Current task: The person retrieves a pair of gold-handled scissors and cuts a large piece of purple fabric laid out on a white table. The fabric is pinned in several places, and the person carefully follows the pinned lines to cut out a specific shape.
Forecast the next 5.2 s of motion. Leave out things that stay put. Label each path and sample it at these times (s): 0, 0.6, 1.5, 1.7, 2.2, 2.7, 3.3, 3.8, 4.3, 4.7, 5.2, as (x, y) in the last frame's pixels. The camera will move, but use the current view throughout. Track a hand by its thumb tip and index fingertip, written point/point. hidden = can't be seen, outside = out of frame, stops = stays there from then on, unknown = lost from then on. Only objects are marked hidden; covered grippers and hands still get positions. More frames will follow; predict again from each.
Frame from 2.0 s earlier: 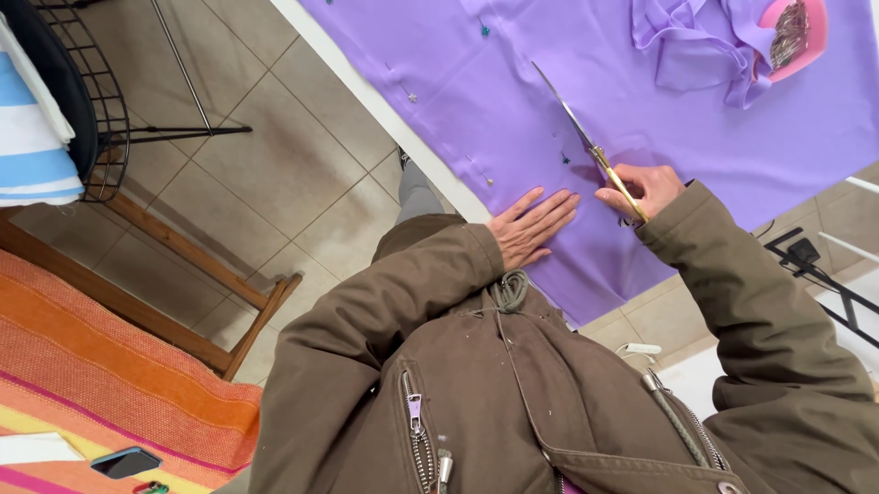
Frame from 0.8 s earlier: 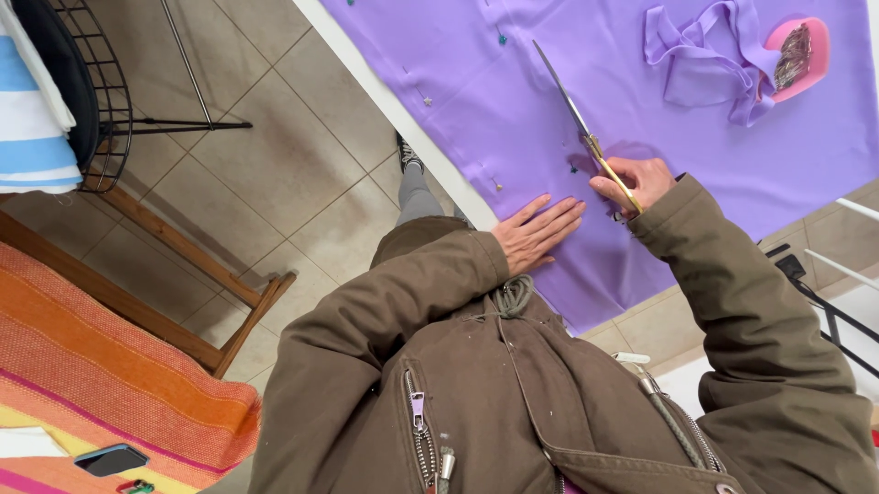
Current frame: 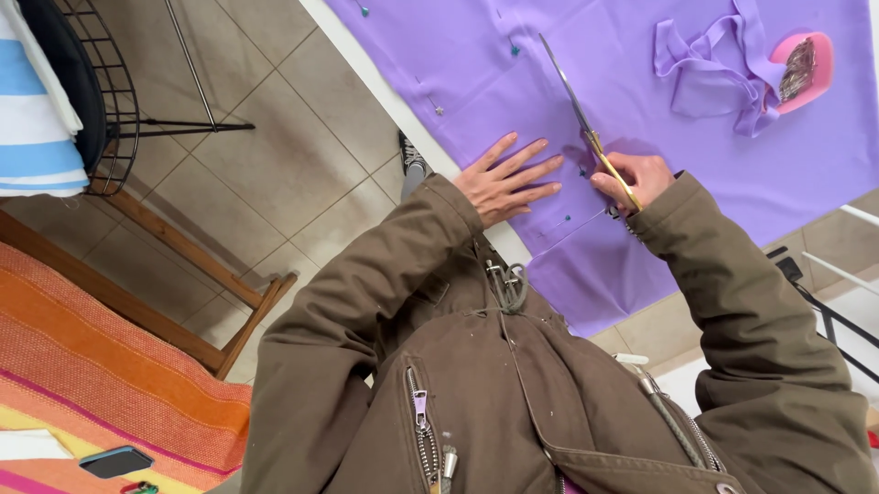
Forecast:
gold-handled scissors: (589, 134) (583, 124) (577, 114) (573, 103) (572, 100) (570, 95) (562, 83) (551, 75) (555, 70) (556, 70) (549, 52)
left hand: (528, 213)/(564, 181) (527, 214)/(563, 182) (528, 210)/(564, 181) (527, 209)/(563, 181) (527, 210)/(564, 182) (526, 208)/(562, 181) (522, 210)/(557, 184) (513, 204)/(554, 187) (482, 121)/(497, 52) (479, 112)/(467, 19) (477, 110)/(461, 17)
right hand: (594, 179)/(597, 183) (588, 170)/(594, 181) (579, 155)/(589, 174) (577, 145)/(583, 166) (574, 139)/(580, 161) (568, 136)/(580, 158) (562, 126)/(569, 150) (549, 115)/(562, 142) (554, 112)/(557, 135) (553, 111)/(560, 139) (542, 100)/(552, 119)

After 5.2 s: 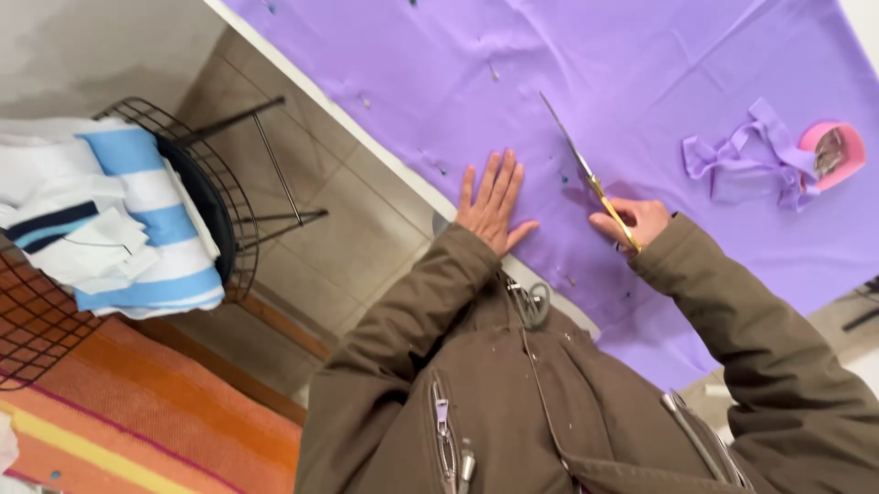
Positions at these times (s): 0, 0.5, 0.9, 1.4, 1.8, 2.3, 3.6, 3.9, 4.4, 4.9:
gold-handled scissors: (593, 181) (590, 177) (588, 173) (583, 169) (578, 157) (570, 144) (559, 126) (552, 113) (548, 109) (543, 106)
right hand: (594, 221)/(604, 230) (589, 216)/(605, 227) (586, 209)/(603, 224) (583, 204)/(598, 221) (578, 195)/(595, 207) (569, 185)/(586, 200) (558, 161)/(571, 180) (552, 148)/(564, 173) (549, 143)/(561, 171) (542, 141)/(553, 164)

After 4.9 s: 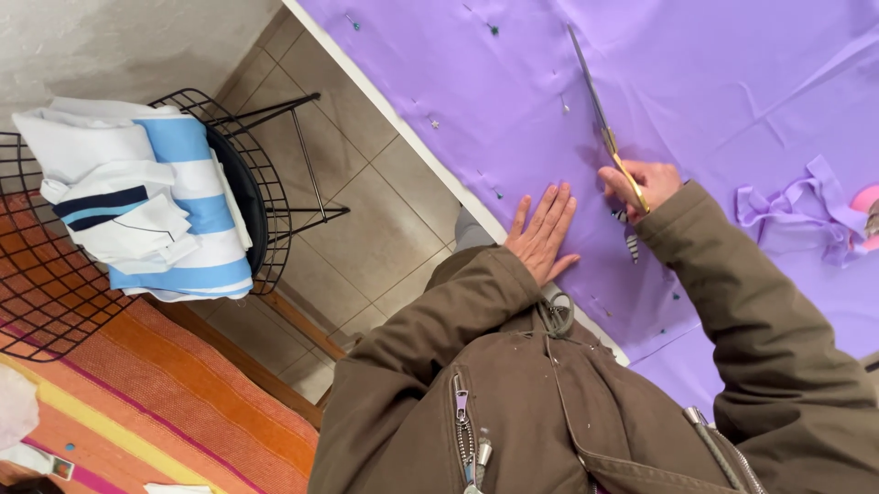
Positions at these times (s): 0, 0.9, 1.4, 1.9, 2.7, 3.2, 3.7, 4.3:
gold-handled scissors: (608, 137) (602, 127) (594, 131) (589, 123) (585, 111) (580, 109) (579, 99) (577, 88)
left hand: (580, 257)/(571, 195) (529, 103)/(485, 41) (529, 106)/(481, 44) stops
right hand: (604, 171)/(611, 194) (596, 163)/(596, 189) (588, 163)/(588, 191) (581, 152)/(579, 185) (576, 140)/(572, 174) (571, 136)/(567, 174) (568, 122)/(566, 165) (567, 110)/(561, 154)

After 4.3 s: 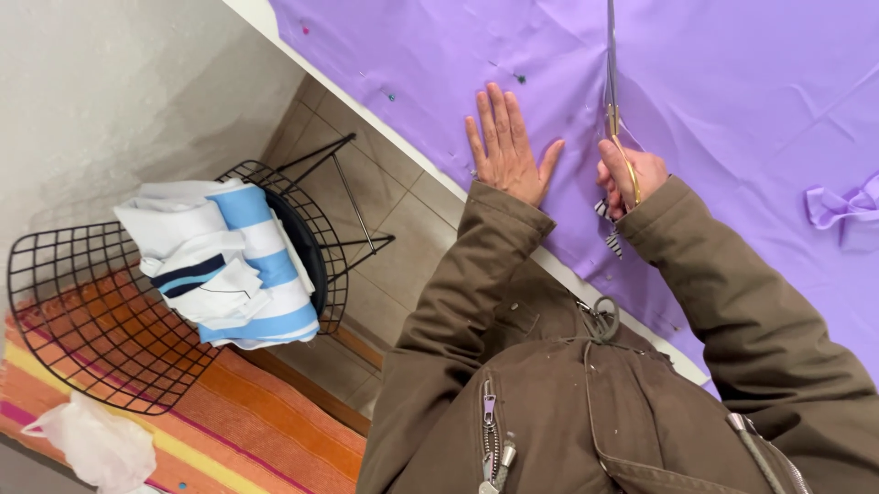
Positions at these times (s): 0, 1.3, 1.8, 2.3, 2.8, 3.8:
gold-handled scissors: (611, 118) (613, 107) (615, 97) (657, 165) outside outside
left hand: (562, 138)/(504, 92) (563, 139)/(506, 94) (564, 138)/(506, 92) (561, 139)/(509, 91) (594, 179)/(615, 129) (654, 346)/(692, 323)
right hand: (604, 141)/(603, 182) (604, 131)/(606, 176) (608, 120)/(607, 167) (668, 197)/(656, 234) (849, 353)/outside (832, 356)/outside

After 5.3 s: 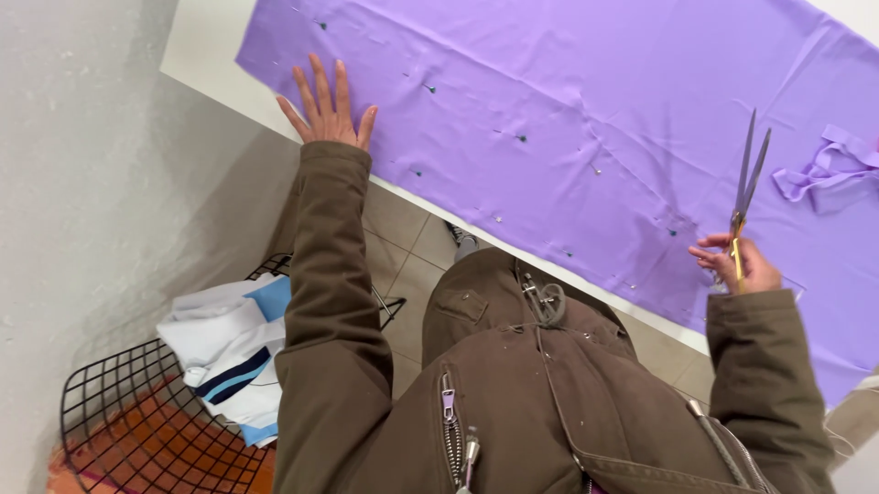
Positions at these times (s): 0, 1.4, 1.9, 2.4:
gold-handled scissors: (738, 221) (689, 154) (670, 109) (645, 76)
left hand: (378, 109)/(341, 65) (603, 191)/(596, 137) (605, 189)/(603, 135) (607, 190)/(603, 134)
right hand: (720, 250)/(713, 240) (721, 171)/(708, 182) (700, 128)/(682, 124) (694, 85)/(672, 77)

